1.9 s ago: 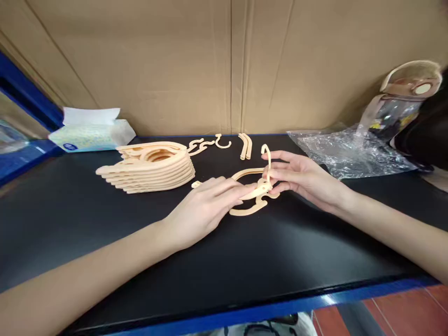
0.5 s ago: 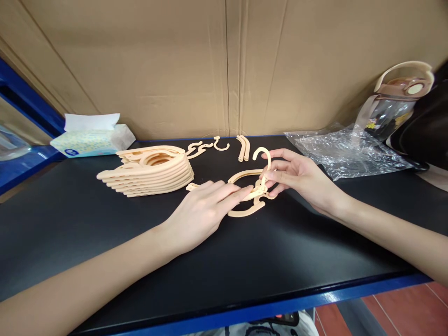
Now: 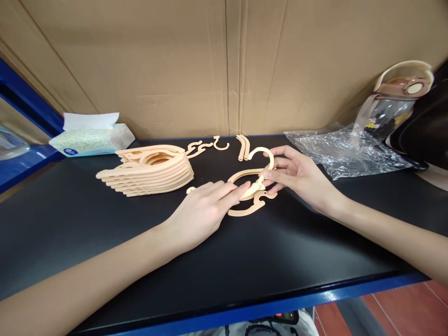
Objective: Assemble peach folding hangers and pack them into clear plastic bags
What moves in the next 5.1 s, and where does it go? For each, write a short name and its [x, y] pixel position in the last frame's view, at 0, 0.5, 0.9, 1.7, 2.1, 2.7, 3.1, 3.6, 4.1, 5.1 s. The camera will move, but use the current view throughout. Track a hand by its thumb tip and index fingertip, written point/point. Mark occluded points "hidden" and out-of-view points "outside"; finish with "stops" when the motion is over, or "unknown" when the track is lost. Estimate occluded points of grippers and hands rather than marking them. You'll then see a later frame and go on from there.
peach hanger body with hook: [255, 187] [250, 194] [230, 180] [224, 192] [223, 195] [220, 196] [223, 197] [223, 196] [225, 198] [225, 201]
curved peach hanger arm: [246, 172] [246, 172] [246, 172] [251, 172] [253, 170] [255, 187] [254, 186] [254, 184] [255, 187] [254, 188]
left hand: [225, 197]/[249, 186] [237, 200]/[245, 188] [229, 195]/[234, 183] [235, 186]/[232, 196] [234, 187]/[234, 196] [232, 183]/[240, 182] [234, 188]/[245, 186] [234, 187]/[242, 184] [235, 189]/[244, 187] [237, 192]/[245, 187]
right hand: [261, 174]/[264, 158] [257, 189]/[258, 171] [258, 210]/[250, 199] [262, 173]/[257, 171] [269, 158]/[267, 167] [254, 188]/[276, 187] [254, 190]/[273, 184] [257, 188]/[269, 180] [258, 189]/[271, 182] [258, 191]/[271, 184]

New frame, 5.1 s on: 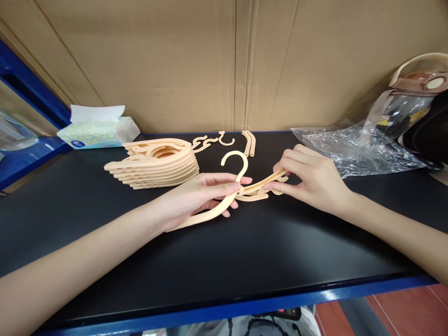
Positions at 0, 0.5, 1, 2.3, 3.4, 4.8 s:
peach hanger body with hook: [232, 195] [233, 196] [231, 195] [231, 197] [237, 181] [235, 191]
curved peach hanger arm: [263, 183] [265, 188] [263, 194] [263, 185] stops
left hand: [245, 187]/[253, 182] [246, 191]/[248, 199] [244, 187]/[253, 189] [246, 190]/[253, 190] [244, 187]/[242, 201] [248, 190]/[252, 204]
right hand: [265, 186]/[279, 179] [266, 192]/[277, 184] [264, 197]/[282, 190] [265, 186]/[279, 178] [264, 191]/[283, 187] [266, 185]/[282, 182]

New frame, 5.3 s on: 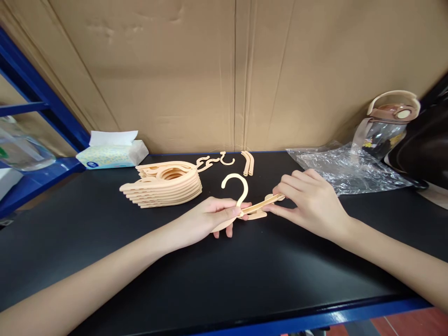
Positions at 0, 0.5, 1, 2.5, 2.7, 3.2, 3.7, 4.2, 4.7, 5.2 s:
peach hanger body with hook: [237, 210] [237, 212] [241, 212] [237, 205] [237, 206] [246, 222] [267, 217] [262, 214] [264, 216] [268, 194]
curved peach hanger arm: [262, 205] [263, 206] [265, 208] [266, 205] [267, 195] [260, 190] [267, 169] [252, 189] [253, 193] [263, 179]
left hand: [246, 208]/[252, 218] [246, 208]/[251, 225] [247, 212]/[248, 231] [242, 213]/[225, 227] [243, 212]/[224, 225] [250, 230]/[239, 234] [248, 225]/[246, 224] [244, 216]/[244, 215] [248, 223]/[246, 220] [246, 221]/[255, 210]
right hand: [265, 203]/[280, 198] [267, 203]/[279, 199] [269, 204]/[281, 198] [272, 197]/[270, 187] [284, 193]/[279, 192] [266, 225]/[248, 203] [274, 191]/[279, 195] [273, 200]/[264, 207] [266, 222]/[264, 216] [273, 197]/[278, 197]

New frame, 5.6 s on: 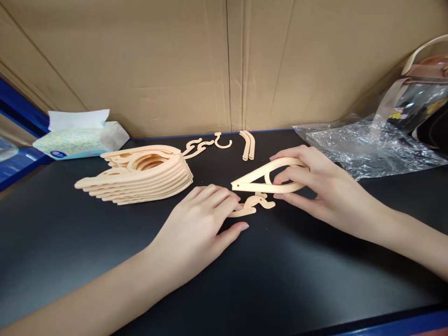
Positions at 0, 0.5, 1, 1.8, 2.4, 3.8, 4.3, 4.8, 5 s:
peach hanger body with hook: [272, 187] [275, 182] [273, 185] [269, 189] [269, 193] [272, 195] stops
curved peach hanger arm: [265, 169] [271, 167] [268, 169] [264, 168] [261, 177] [261, 179] [266, 177] stops
peach notched hanger end piece: [248, 209] [239, 215] [249, 221] [252, 230] [250, 228] [256, 232] [253, 228] [244, 208] [242, 207]
peach notched hanger end piece: [254, 201] [254, 201] [254, 201] [254, 201] [254, 201] [254, 201] [257, 201] [249, 189] [248, 188]
left hand: [243, 222]/[240, 216] [232, 215]/[231, 221] [230, 217]/[238, 221] [245, 225]/[254, 222] [248, 230]/[251, 219] [252, 238]/[269, 229] [252, 234]/[265, 224] [241, 212]/[252, 204] [238, 211]/[250, 202]
right hand: [279, 190]/[279, 191] [283, 189]/[276, 180] [284, 191]/[274, 183] [279, 186]/[269, 189] [280, 186]/[269, 190] [281, 183]/[268, 187] [290, 180]/[274, 186] stops

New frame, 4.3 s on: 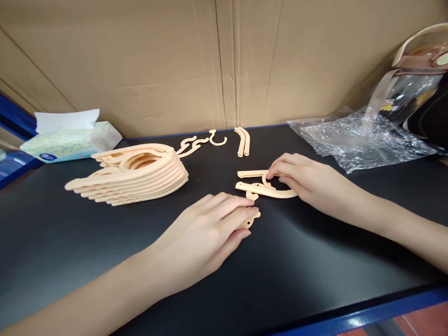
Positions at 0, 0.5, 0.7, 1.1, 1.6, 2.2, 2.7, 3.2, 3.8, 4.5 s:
peach hanger body with hook: [270, 191] [270, 191] [270, 190] [270, 189] [271, 187] [273, 188] [273, 188] [269, 198] [273, 203] [274, 205]
peach notched hanger end piece: [249, 222] [239, 203] [237, 202] [234, 197] [232, 194] [230, 193] [228, 196] [229, 197] [233, 199] [235, 202]
peach notched hanger end piece: [251, 196] [244, 184] [242, 184] [237, 182] [232, 181] [228, 179] [225, 179] [229, 177] [232, 178] [234, 180]
left hand: [247, 228]/[260, 218] [236, 208]/[247, 199] [233, 207]/[245, 197] [229, 205]/[239, 195] [227, 206]/[234, 192] [225, 206]/[231, 189] [226, 205]/[229, 190] [228, 205]/[233, 192] [228, 204]/[233, 196] [232, 207]/[238, 199]
right hand: [284, 174]/[269, 181] [284, 175]/[268, 182] [286, 175]/[270, 181] [285, 173]/[273, 180] [287, 173]/[274, 179] [291, 170]/[277, 176] [293, 173]/[277, 181] [292, 181]/[268, 186] stops

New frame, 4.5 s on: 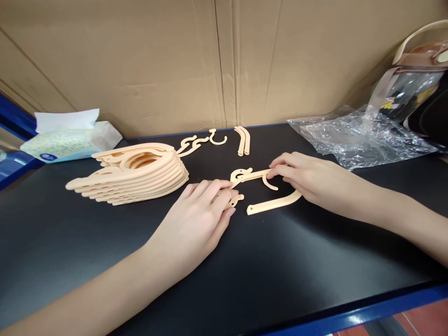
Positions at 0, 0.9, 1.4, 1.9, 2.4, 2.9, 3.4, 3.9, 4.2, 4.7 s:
peach notched hanger end piece: [235, 200] [235, 199] [235, 199] [236, 206] [238, 206] [238, 208] [238, 208] [239, 209] stops
left hand: [232, 204]/[238, 197] [232, 206]/[238, 197] [234, 206]/[238, 198] [235, 210]/[230, 213] [240, 212]/[233, 215] [235, 214]/[233, 219] [234, 213]/[234, 219] [236, 212]/[237, 214] [235, 214]/[235, 219] [237, 215]/[240, 212]
right hand: [294, 177]/[272, 182] [272, 200]/[263, 201] [271, 210]/[269, 207] [271, 206]/[270, 206] [271, 205]/[270, 206] [271, 207]/[270, 208] [271, 204]/[267, 206] [272, 208]/[270, 208] stops

